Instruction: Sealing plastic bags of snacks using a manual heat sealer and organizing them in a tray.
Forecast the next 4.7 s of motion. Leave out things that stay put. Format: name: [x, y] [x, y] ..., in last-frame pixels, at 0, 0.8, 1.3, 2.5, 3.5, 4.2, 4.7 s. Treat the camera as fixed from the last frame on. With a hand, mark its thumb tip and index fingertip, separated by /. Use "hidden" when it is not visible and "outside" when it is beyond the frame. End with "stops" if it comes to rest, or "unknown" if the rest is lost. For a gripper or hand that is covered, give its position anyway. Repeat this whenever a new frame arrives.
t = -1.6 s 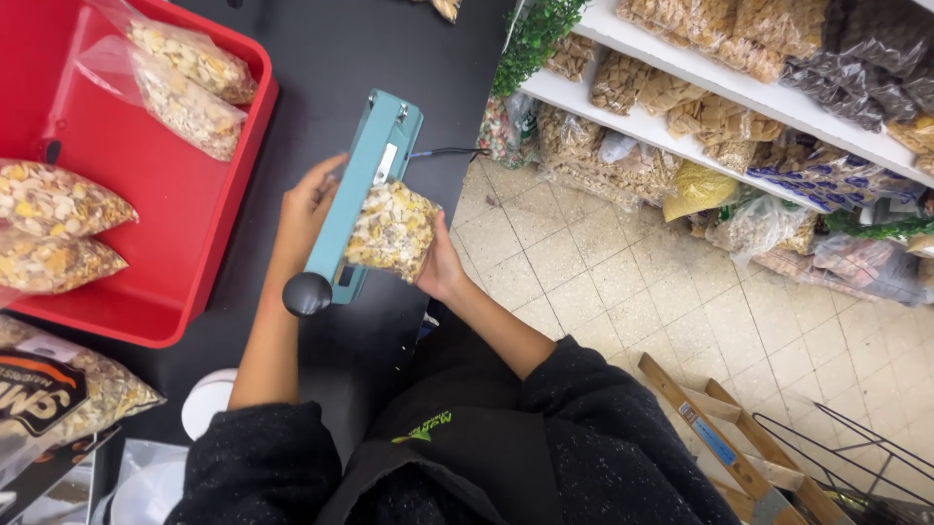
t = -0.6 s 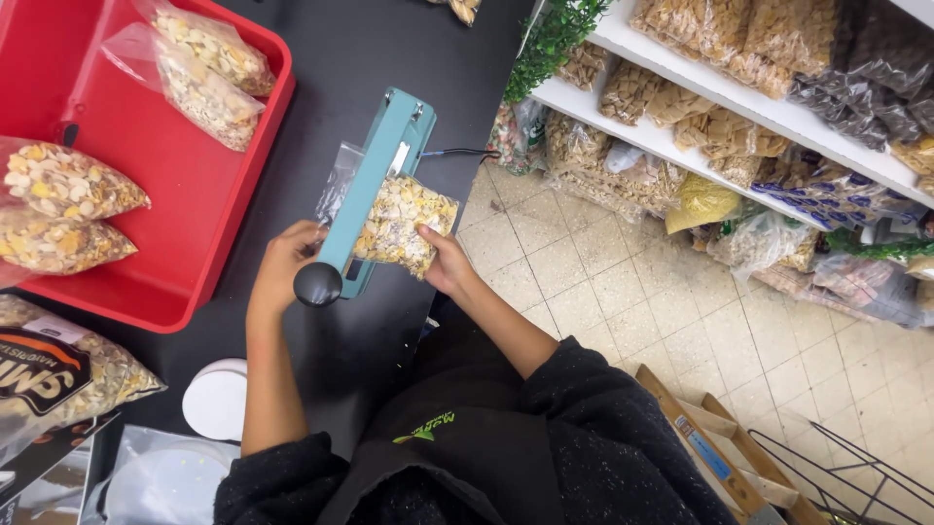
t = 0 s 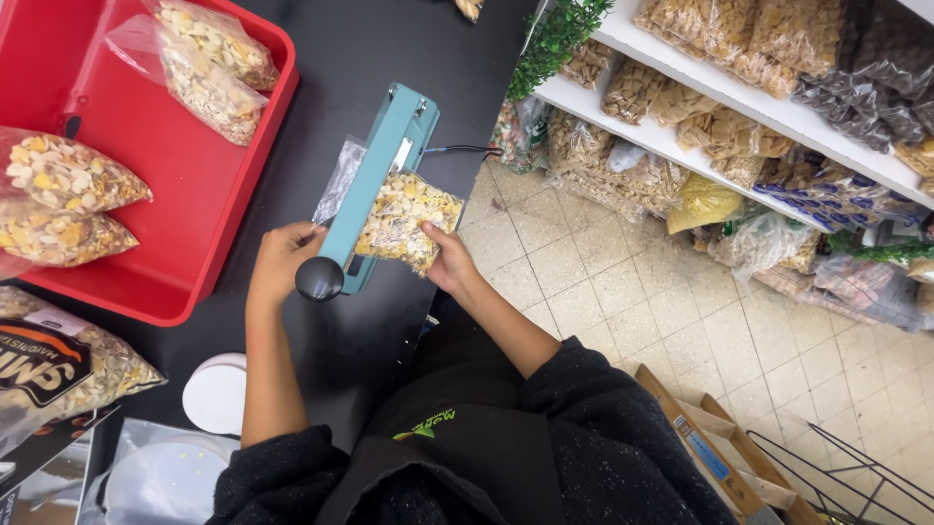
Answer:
left hand: [328, 237]/[330, 244] [355, 174]/[330, 154] [360, 145]/[359, 150] [317, 226]/[311, 220] [390, 193]/[370, 141] [356, 187]/[352, 145] [379, 208]/[369, 165]
right hand: [430, 227]/[428, 217] [431, 224]/[430, 212] [446, 204]/[422, 202] stops

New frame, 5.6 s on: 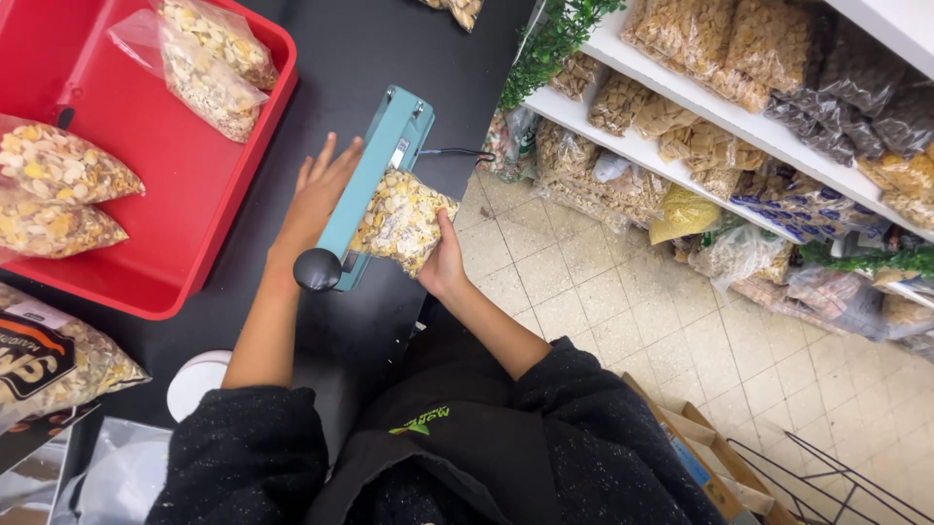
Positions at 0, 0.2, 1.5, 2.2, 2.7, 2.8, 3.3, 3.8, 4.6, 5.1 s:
teal heat sealer with black knob: [371, 185] [371, 185] [369, 189] [359, 186] [357, 187] [358, 188] [358, 188] [354, 196] [369, 191] [369, 191]
left hand: [366, 202]/[371, 153] [372, 191]/[378, 149] [339, 259]/[339, 230] [335, 261]/[346, 253] [334, 260]/[345, 252] [334, 259]/[346, 251] [333, 261]/[346, 250] [335, 255]/[348, 246] [327, 224]/[320, 209] [309, 266]/[300, 245]
right hand: [445, 204]/[418, 201] [445, 204]/[418, 202] [445, 207]/[415, 205] [444, 205]/[413, 200] [443, 206]/[413, 201] [444, 208]/[414, 203] [445, 207]/[414, 201] [445, 203]/[414, 199] [412, 225]/[417, 211] [415, 242]/[413, 224]

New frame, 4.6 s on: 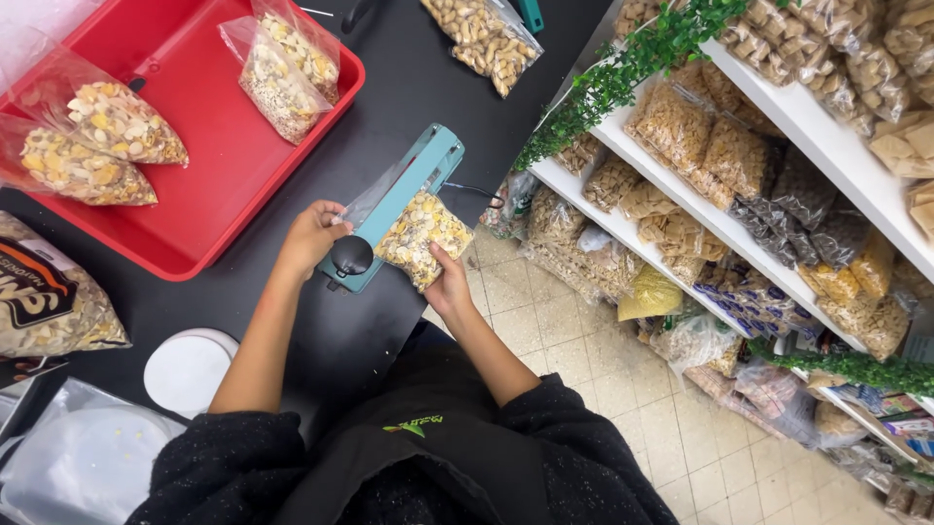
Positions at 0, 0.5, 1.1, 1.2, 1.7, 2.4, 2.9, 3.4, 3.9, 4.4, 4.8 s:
clear bag of cereal mix: [420, 238] [416, 252] [351, 316] [338, 318] [295, 339] [166, 109] [263, 107] stops
clear bag of cereal mix: [123, 122] [123, 122] [123, 122] [123, 122] [123, 122] [123, 122] [132, 119] [123, 114] [253, 315] [397, 319] [404, 314]
left hand: [351, 227]/[346, 213] [332, 257]/[325, 239] [347, 352]/[339, 340] [329, 359]/[317, 346] [305, 371]/[273, 344] [178, 148]/[121, 137] [109, 100]/[27, 93] [55, 107]/[52, 106] [136, 323]/[179, 310] [309, 364]/[351, 351] [339, 361]/[351, 320]
right hand: [430, 242]/[434, 232] [430, 256]/[428, 243] [381, 332]/[373, 299] [377, 338]/[369, 300] [336, 358]/[325, 336] [387, 320]/[379, 315] [392, 317]/[384, 316] [394, 325]/[383, 323] [348, 376]/[308, 334] [434, 357]/[391, 302] [433, 334]/[427, 291]

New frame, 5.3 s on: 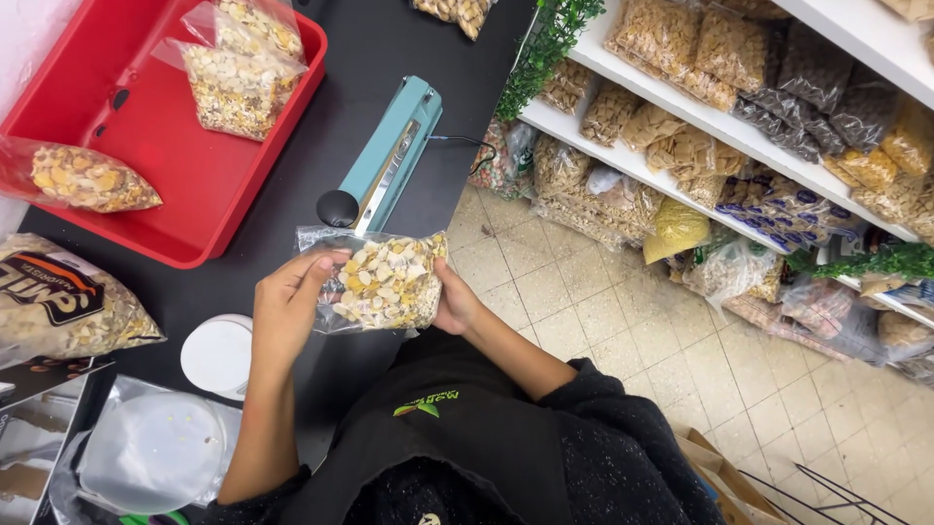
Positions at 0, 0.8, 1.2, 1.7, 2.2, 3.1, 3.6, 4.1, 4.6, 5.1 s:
clear bag of cereal mix: [379, 281] [369, 287] [380, 295] [412, 272] [424, 266] [409, 273] [375, 287] [394, 213] [402, 193] [409, 192]
left hand: [334, 258]/[353, 258] [316, 260]/[330, 255] [321, 272]/[331, 267] [358, 353]/[332, 308] [350, 325]/[352, 327] [361, 278]/[343, 242] [323, 281]/[326, 272] [351, 187]/[351, 178] [343, 161]/[348, 159] [339, 174]/[332, 165]
right hand: [435, 252]/[401, 248] [405, 288]/[394, 265] [420, 303]/[393, 268] [434, 293]/[403, 246] [440, 292]/[411, 244] [441, 300]/[421, 246] [400, 294]/[388, 266] [412, 217]/[409, 198] [415, 189]/[417, 182] [420, 187]/[424, 182]

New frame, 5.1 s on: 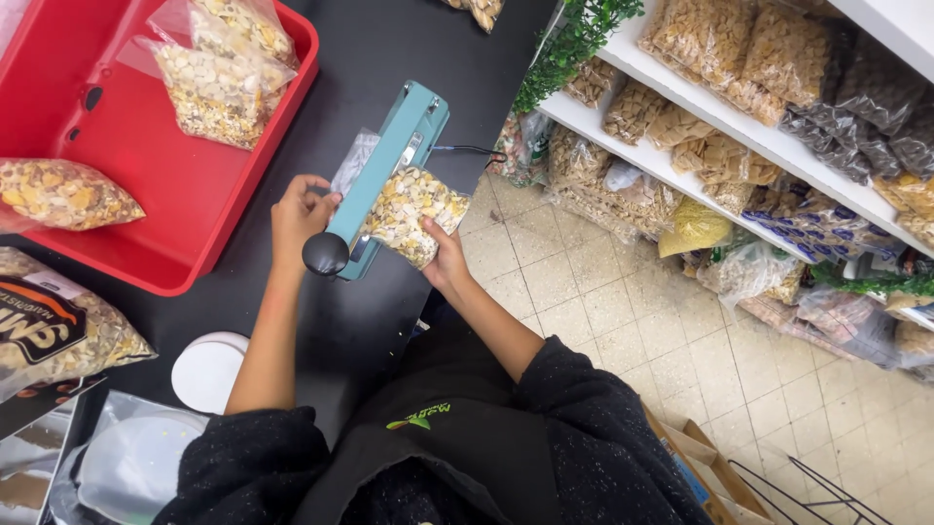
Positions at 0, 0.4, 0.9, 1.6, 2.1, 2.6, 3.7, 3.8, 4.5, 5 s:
left hand: [335, 197]/[328, 186] [313, 195]/[315, 191] [327, 209]/[315, 198] [351, 180]/[348, 165] [342, 187]/[335, 170] [342, 186]/[329, 172] [359, 146]/[359, 152] [351, 150]/[352, 158] [333, 219]/[323, 193] [379, 200]/[376, 171]

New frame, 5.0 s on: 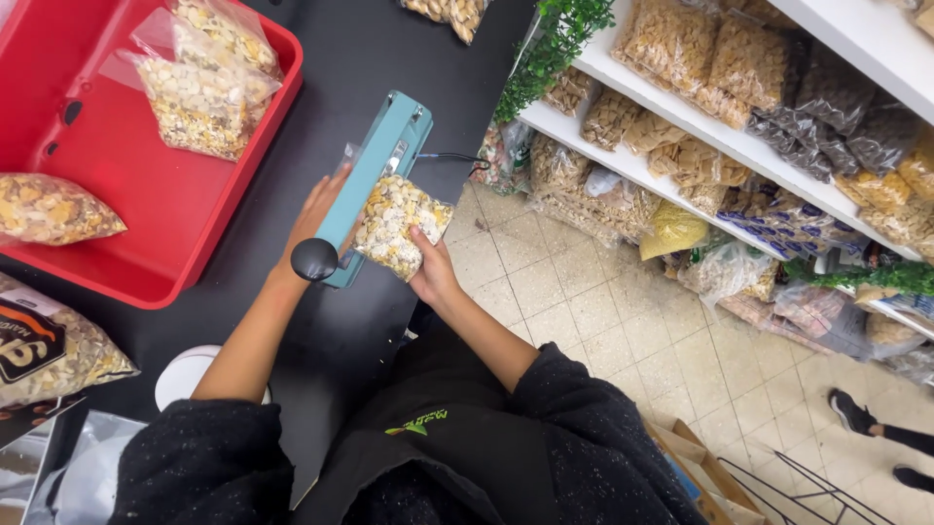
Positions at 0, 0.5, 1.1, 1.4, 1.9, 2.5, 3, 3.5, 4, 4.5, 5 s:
left hand: [366, 208]/[362, 180] [385, 211]/[368, 155] [367, 199]/[373, 149] [341, 196]/[351, 161] [323, 215]/[303, 180] [316, 230]/[332, 198] [332, 256]/[336, 221] [335, 258]/[340, 247] stops

